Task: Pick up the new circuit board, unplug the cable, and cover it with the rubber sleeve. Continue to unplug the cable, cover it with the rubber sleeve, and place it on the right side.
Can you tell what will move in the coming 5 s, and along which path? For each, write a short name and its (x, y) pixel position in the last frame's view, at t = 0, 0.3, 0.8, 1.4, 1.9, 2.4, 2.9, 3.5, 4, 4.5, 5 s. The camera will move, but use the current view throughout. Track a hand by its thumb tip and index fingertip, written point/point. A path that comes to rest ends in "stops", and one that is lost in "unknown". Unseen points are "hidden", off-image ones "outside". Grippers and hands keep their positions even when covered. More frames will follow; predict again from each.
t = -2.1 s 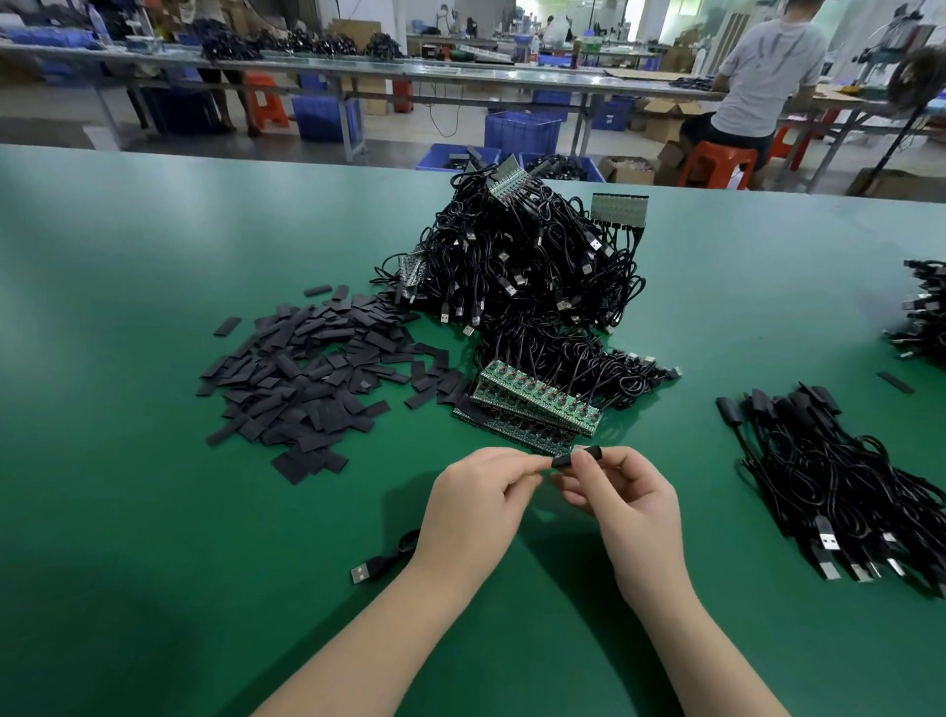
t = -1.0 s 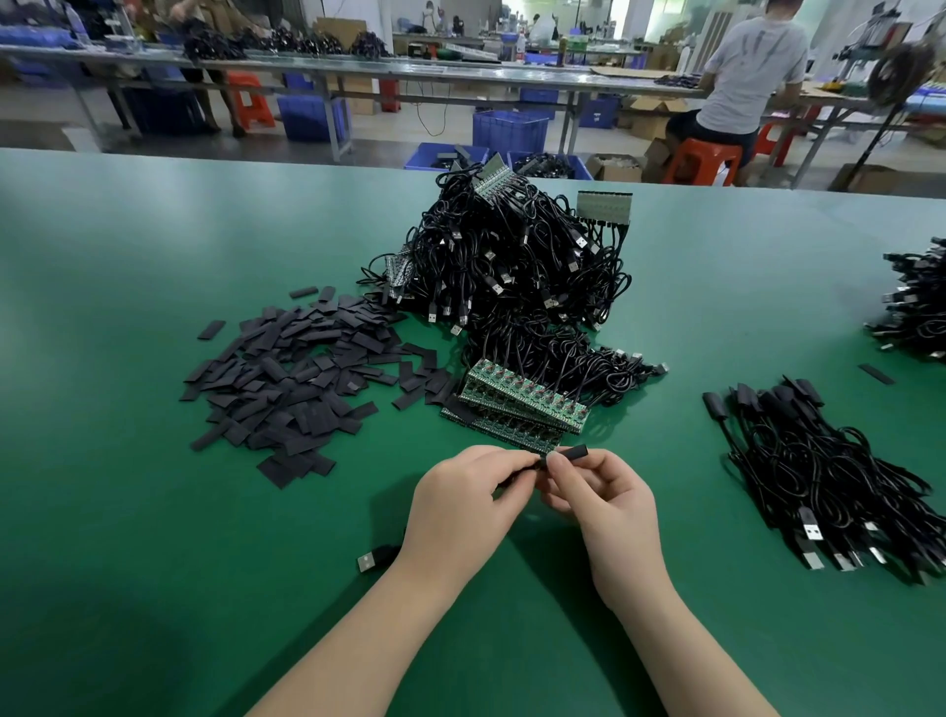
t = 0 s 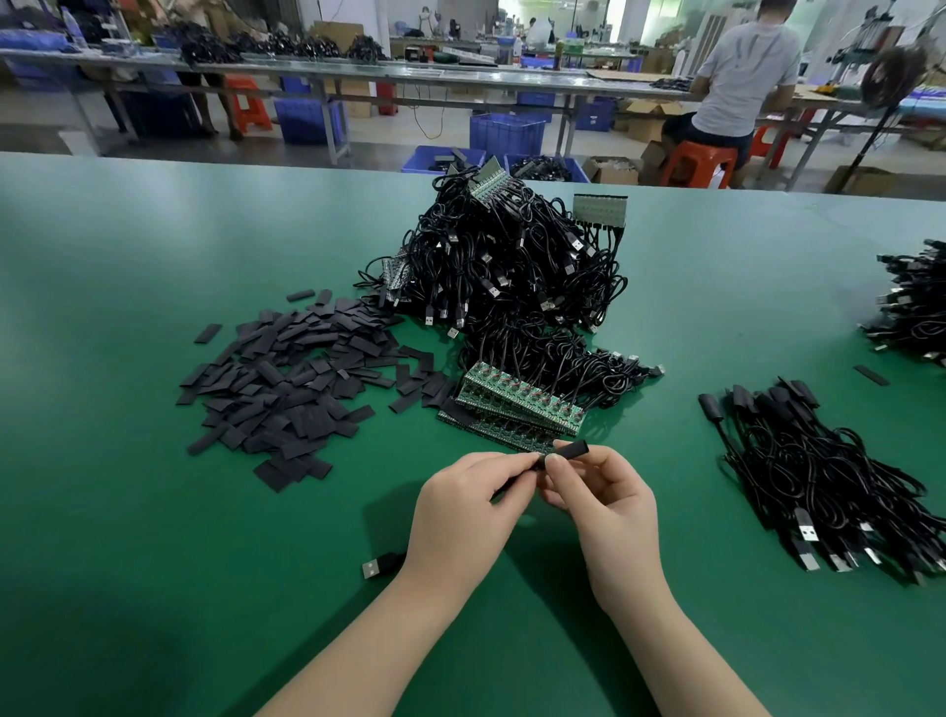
black USB cable: (396, 562) (397, 563) (396, 563) (392, 561) (394, 559) (551, 456) (943, 524) hidden hidden hidden hidden
black rubber sleeve: (568, 452) (568, 451) (559, 454) (547, 452) (557, 461) (666, 422) hidden hidden hidden hidden hidden
green circuit board strip with cables: (525, 396) (525, 396) (525, 396) (525, 396) (525, 396) (525, 396) (525, 396) (525, 393) (562, 274) (639, 349) (487, 525)
left hand: (526, 473)/(535, 453) (531, 473)/(538, 456) (529, 472)/(537, 449) (519, 477)/(534, 449) (518, 479)/(535, 451) (532, 465)/(533, 438) (495, 461)/(521, 444) (484, 460)/(514, 443) (488, 466)/(520, 453) (513, 446)/(531, 440) (502, 506)/(507, 464)
right hand: (547, 464)/(551, 459) (549, 463)/(552, 461) (540, 465)/(543, 453) (537, 469)/(557, 421) (527, 472)/(534, 455) (593, 429)/(571, 426) (809, 430)/(825, 435) (556, 432)/(553, 391) (607, 253)/(603, 259) (661, 330)/(671, 348) (527, 451)/(534, 409)

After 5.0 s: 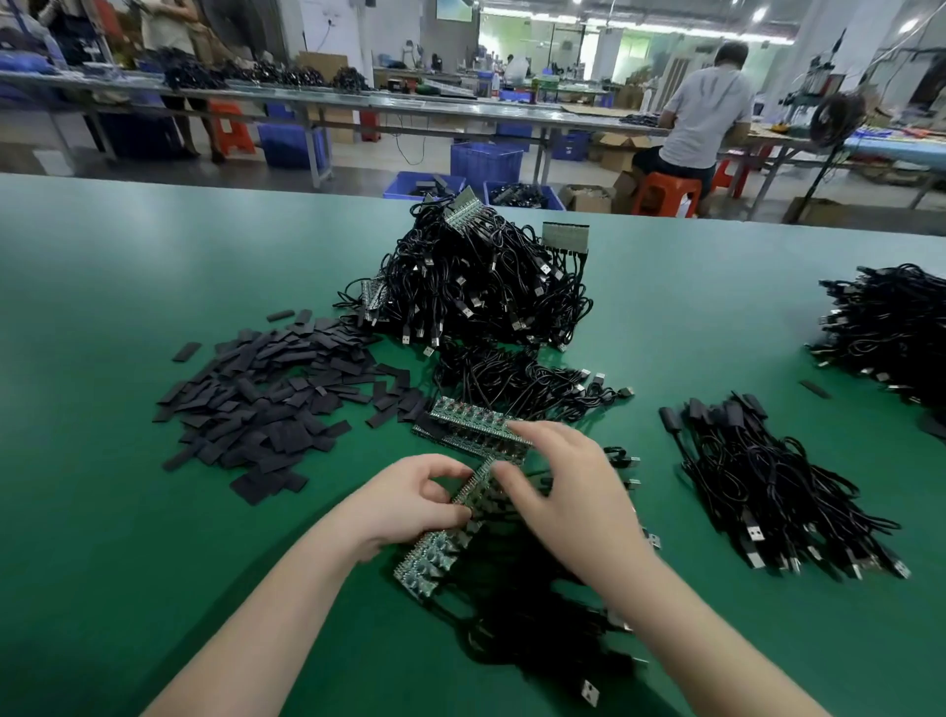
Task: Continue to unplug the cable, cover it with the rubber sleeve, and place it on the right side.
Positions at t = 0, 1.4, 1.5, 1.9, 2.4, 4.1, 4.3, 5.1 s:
green circuit board strip with cables: (455, 529) (473, 510) (474, 511) (481, 512) (475, 504) hidden (492, 508) (492, 508)
black USB cable: hidden (589, 616) (590, 617) (603, 623) (622, 628) (465, 547) stops
black rubber sleeve: hidden hidden hidden hidden hidden hidden (385, 403) (533, 455)
left hand: (472, 515)/(478, 475) (518, 495)/(510, 490) (519, 494)/(512, 484) (526, 491)/(525, 484) (520, 482)/(514, 477) (446, 481)/(451, 486) (469, 478)/(453, 491) (505, 465)/(501, 450)
right hand: (493, 460)/(501, 421) (505, 479)/(519, 487) (507, 481)/(524, 488) (525, 476)/(537, 488) (586, 464)/(590, 479) (408, 407)/(398, 419) (403, 406)/(386, 408) (537, 447)/(543, 438)

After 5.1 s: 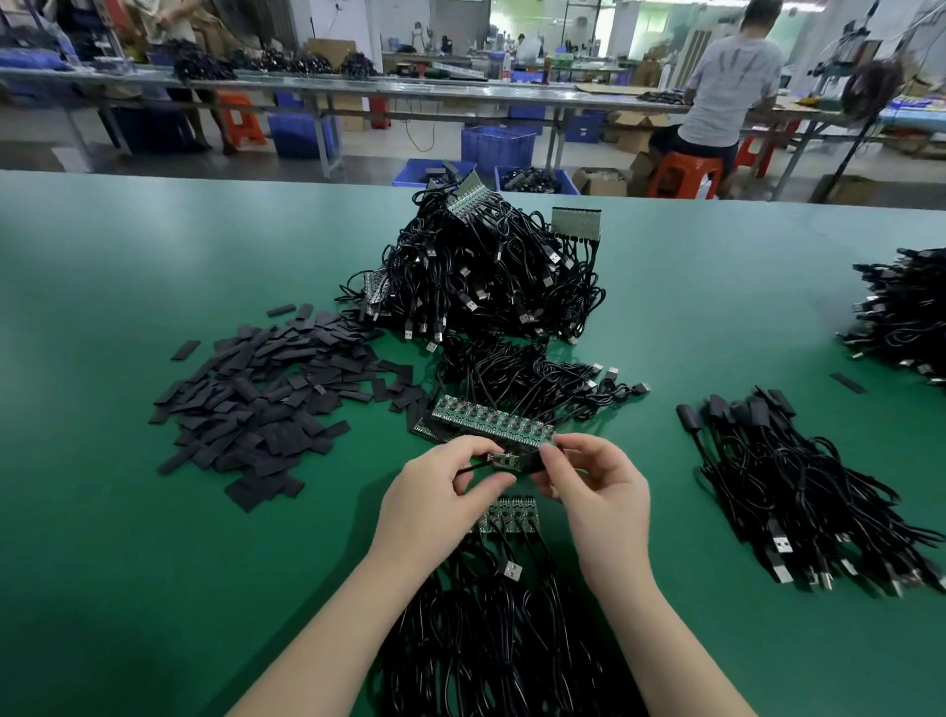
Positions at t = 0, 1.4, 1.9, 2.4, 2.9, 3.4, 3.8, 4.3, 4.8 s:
black rubber sleeve: (538, 460) (536, 458) (532, 460) (555, 450) (542, 456) (531, 457) (555, 448) (553, 449) (543, 453)
left hand: (508, 471)/(504, 454) (515, 474)/(517, 447) (512, 472)/(518, 452) (504, 464)/(509, 434) (513, 474)/(520, 446) (507, 470)/(519, 440) (511, 463)/(516, 436) (506, 460)/(512, 445) (508, 469)/(518, 451)
right hand: (543, 452)/(549, 443) (533, 456)/(540, 444) (515, 478)/(516, 456) (541, 451)/(541, 434) (531, 459)/(523, 443) (519, 468)/(523, 445) (540, 452)/(546, 449) (544, 448)/(548, 448) (532, 458)/(539, 450)

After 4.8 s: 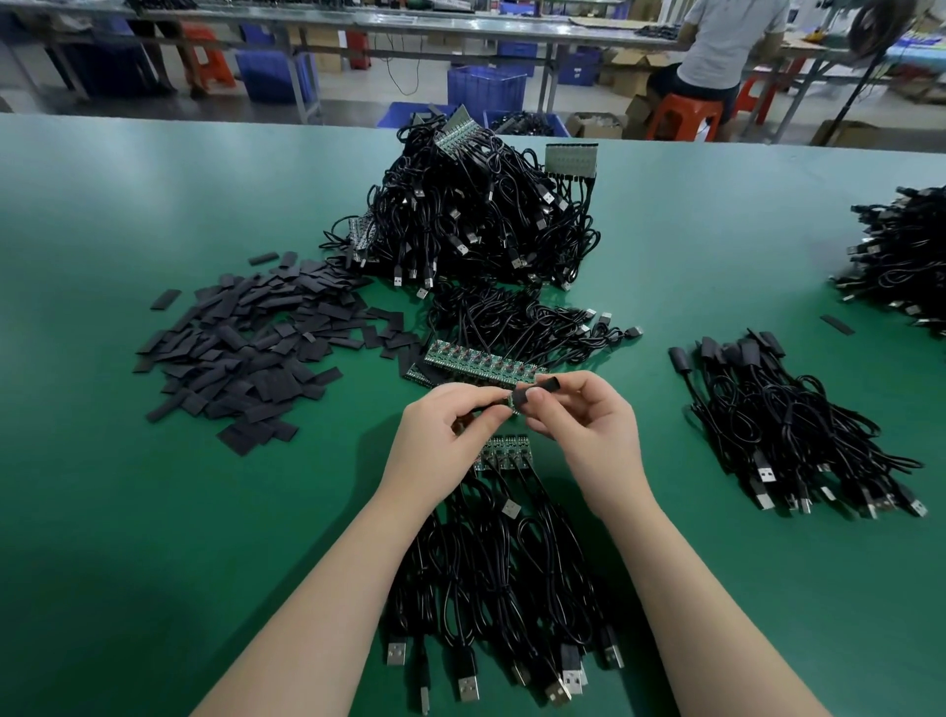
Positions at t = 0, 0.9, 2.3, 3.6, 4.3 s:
black USB cable: (467, 492) (470, 495) (468, 496) (491, 460) (891, 466)
black rubber sleeve: (538, 390) (537, 393) (536, 394) (591, 365) hidden
right hand: (527, 396)/(534, 387) (522, 399)/(532, 392) (522, 399)/(529, 396) (522, 390)/(507, 397) (763, 385)/(786, 398)

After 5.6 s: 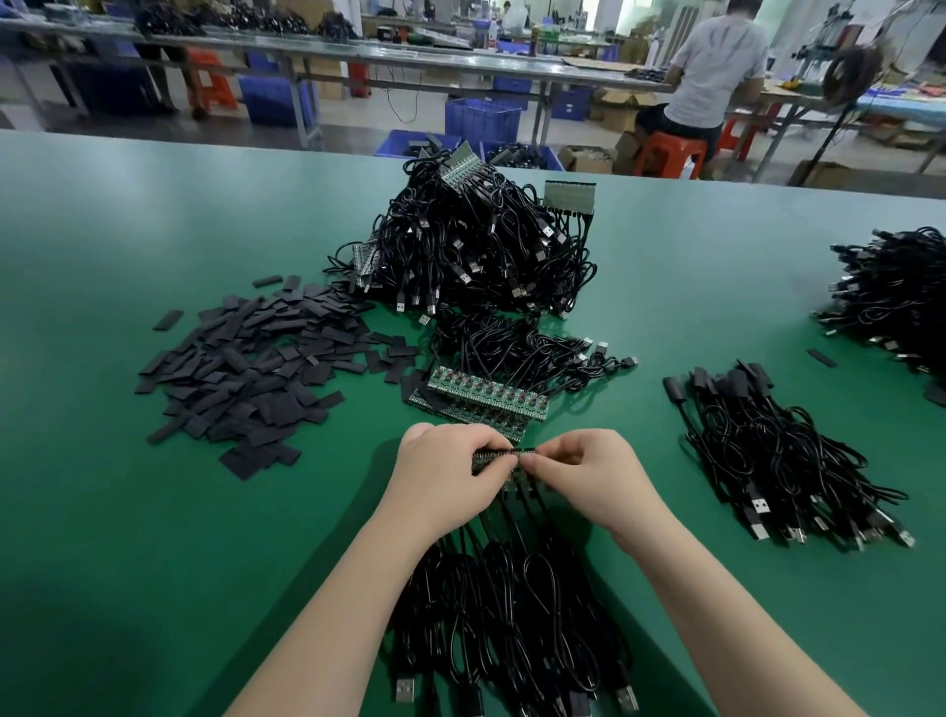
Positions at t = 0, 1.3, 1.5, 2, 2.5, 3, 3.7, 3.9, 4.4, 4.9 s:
green circuit board strip with cables: (485, 460) (509, 488) stops
black USB cable: (588, 599) (437, 475) (419, 494) (410, 494) (379, 499) stops
black rubber sleeve: hidden hidden hidden (362, 359) (507, 406) (524, 444) (533, 440) (532, 443) (535, 442) (524, 443)
left hand: (513, 447)/(515, 446) (344, 370)/(328, 337) (337, 391)/(333, 385) (344, 353)/(349, 356) (506, 416)/(511, 397) (526, 459)/(532, 445) (520, 458)/(527, 424) (520, 456)/(528, 422) (531, 455)/(536, 421) (517, 456)/(526, 437)
right hand: (517, 454)/(528, 469) (545, 393)/(549, 390) (522, 426)/(524, 426) (517, 460)/(519, 463) (518, 452)/(527, 441) (537, 438)/(533, 433) (524, 445)/(529, 422) (522, 448)/(526, 421) (521, 450)/(529, 427) (526, 447)/(519, 433)

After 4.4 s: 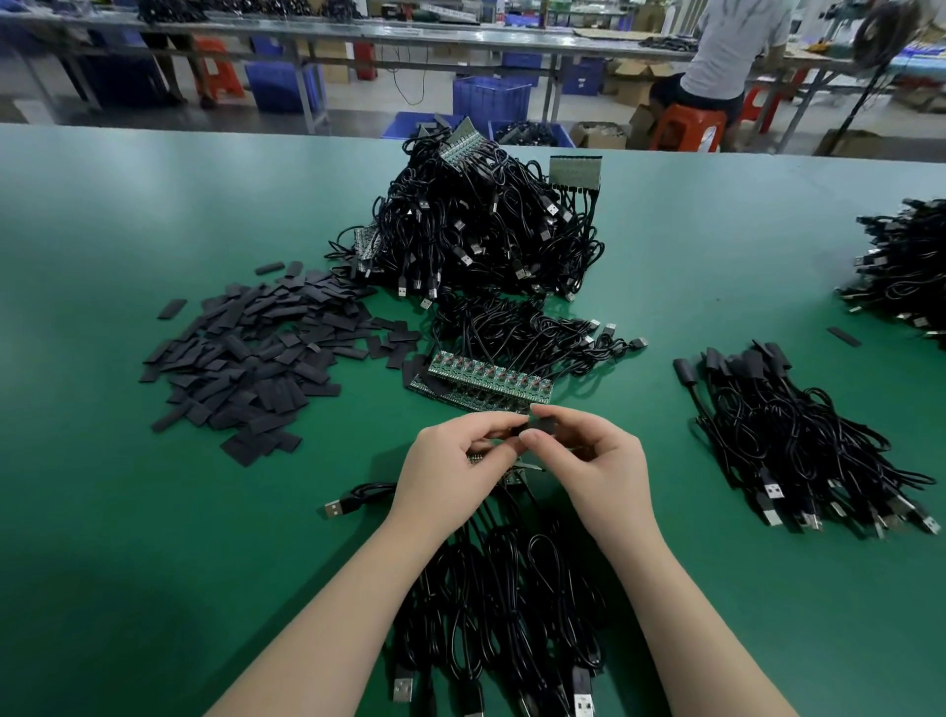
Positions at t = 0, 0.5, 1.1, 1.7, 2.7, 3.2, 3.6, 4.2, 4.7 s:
black rubber sleeve: (535, 426) (524, 428) (529, 429) (530, 432) (538, 432) (532, 422) (574, 408) (556, 412) (554, 417)
left hand: (530, 439)/(536, 405) (517, 440)/(525, 421) (514, 436)/(532, 429) (523, 441)/(542, 423) (533, 448)/(551, 431) (517, 434)/(527, 398) (515, 444)/(514, 436) (507, 426)/(522, 419) (506, 421)/(527, 420)
right hand: (521, 434)/(528, 411) (527, 431)/(519, 418) (526, 433)/(527, 441) (530, 432)/(541, 457) (527, 430)/(551, 460) (520, 434)/(519, 419) (567, 405)/(569, 411) (552, 415)/(554, 409) (544, 423)/(550, 415)

